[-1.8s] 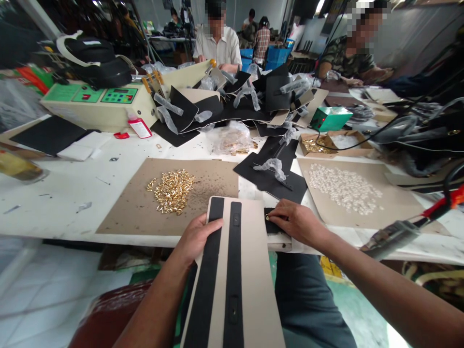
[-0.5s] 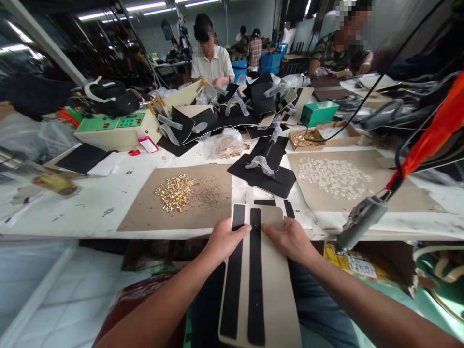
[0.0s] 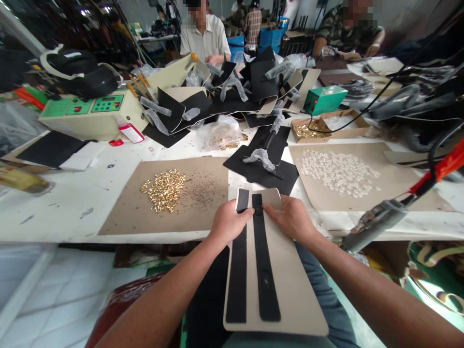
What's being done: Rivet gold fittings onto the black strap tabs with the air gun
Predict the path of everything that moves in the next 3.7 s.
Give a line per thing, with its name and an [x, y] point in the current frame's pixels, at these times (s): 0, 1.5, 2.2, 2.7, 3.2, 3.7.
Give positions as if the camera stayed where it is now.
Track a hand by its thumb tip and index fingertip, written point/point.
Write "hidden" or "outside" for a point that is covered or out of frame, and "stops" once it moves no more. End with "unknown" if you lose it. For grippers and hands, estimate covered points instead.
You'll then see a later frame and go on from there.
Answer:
beige and black bag panel with strap: [268, 259] [261, 239] [264, 234] [264, 241] [263, 256] [260, 260]
left hand: [252, 210]/[249, 213] [256, 206]/[254, 202] [257, 206]/[254, 200] [256, 207]/[255, 201] [257, 213]/[255, 206] [258, 214]/[254, 207]
right hand: [265, 204]/[268, 208] [276, 200]/[278, 186] [354, 192]/[350, 192] [352, 195]/[356, 197] unknown

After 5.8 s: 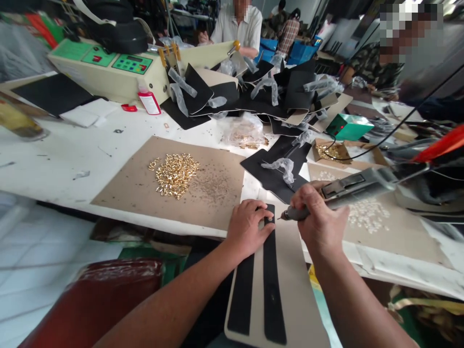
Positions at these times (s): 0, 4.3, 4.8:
beige and black bag panel with strap: [267, 276] [197, 307] [217, 295]
grey air gun: [344, 190] hidden [410, 273]
left hand: [272, 226]/[273, 219] [174, 307]/[189, 276] [201, 283]/[205, 258]
right hand: [296, 186]/[301, 199] [200, 186]/[201, 189] [274, 218]/[274, 218]

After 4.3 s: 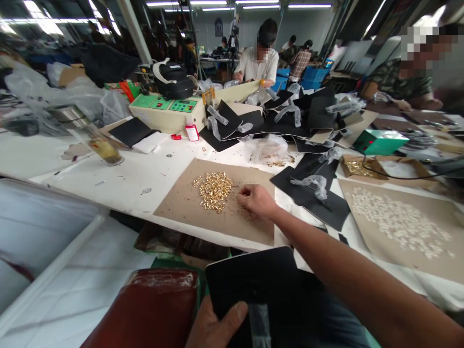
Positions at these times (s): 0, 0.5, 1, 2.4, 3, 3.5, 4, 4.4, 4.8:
beige and black bag panel with strap: [257, 304] [273, 295] [286, 301] [288, 299] [288, 298] [291, 303] [288, 300] [313, 299] [362, 347]
small gold fitting: hidden hidden hidden hidden [306, 229] [308, 230] [317, 234] [317, 234] hidden
left hand: [243, 298]/[242, 277] [261, 281]/[255, 262] [274, 288]/[264, 266] [279, 286]/[269, 264] [280, 285]/[268, 263] [285, 291]/[270, 266] [280, 282]/[269, 267] [318, 299]/[293, 275] [329, 290]/[292, 241]
right hand: [242, 197]/[241, 200] [314, 230]/[313, 231] [315, 230]/[313, 231] [310, 232]/[311, 234] [310, 232]/[307, 234] [313, 232]/[308, 233] [329, 229]/[324, 221] outside/[322, 272] [388, 310]/[351, 306]

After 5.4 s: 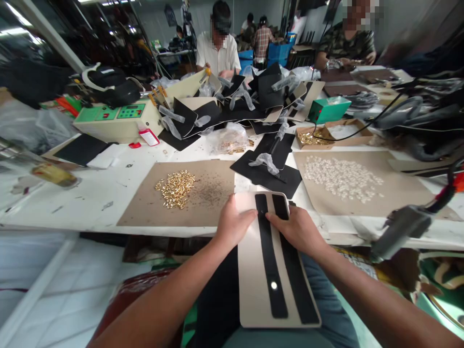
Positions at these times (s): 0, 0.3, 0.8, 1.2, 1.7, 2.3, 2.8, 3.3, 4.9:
beige and black bag panel with strap: [274, 256] [272, 253] [270, 252] [271, 255] [265, 239] [265, 240] [271, 250] [270, 257] [272, 253]
grey air gun: [400, 230] [400, 230] [400, 230] [400, 230] [400, 230] [400, 230] [400, 230] [400, 230] [398, 205]
left hand: [256, 211]/[249, 200] [253, 206]/[249, 194] [252, 204]/[250, 191] [256, 205]/[254, 184] [260, 208]/[258, 199] [260, 208]/[258, 199] [260, 213]/[259, 202] [262, 215]/[259, 203] [263, 216]/[262, 207]
right hand: [269, 215]/[272, 221] [268, 209]/[273, 214] [267, 208]/[272, 209] [267, 208]/[271, 207] [308, 193]/[309, 189] [339, 193]/[337, 194] [328, 197]/[329, 203] [260, 206]/[260, 211] [354, 204]/[353, 210]

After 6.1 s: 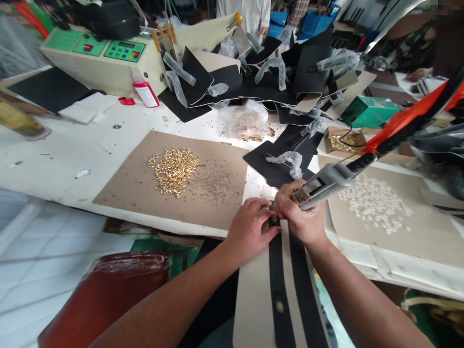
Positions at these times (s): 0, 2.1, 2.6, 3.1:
grey air gun: [319, 187] [415, 270] stops

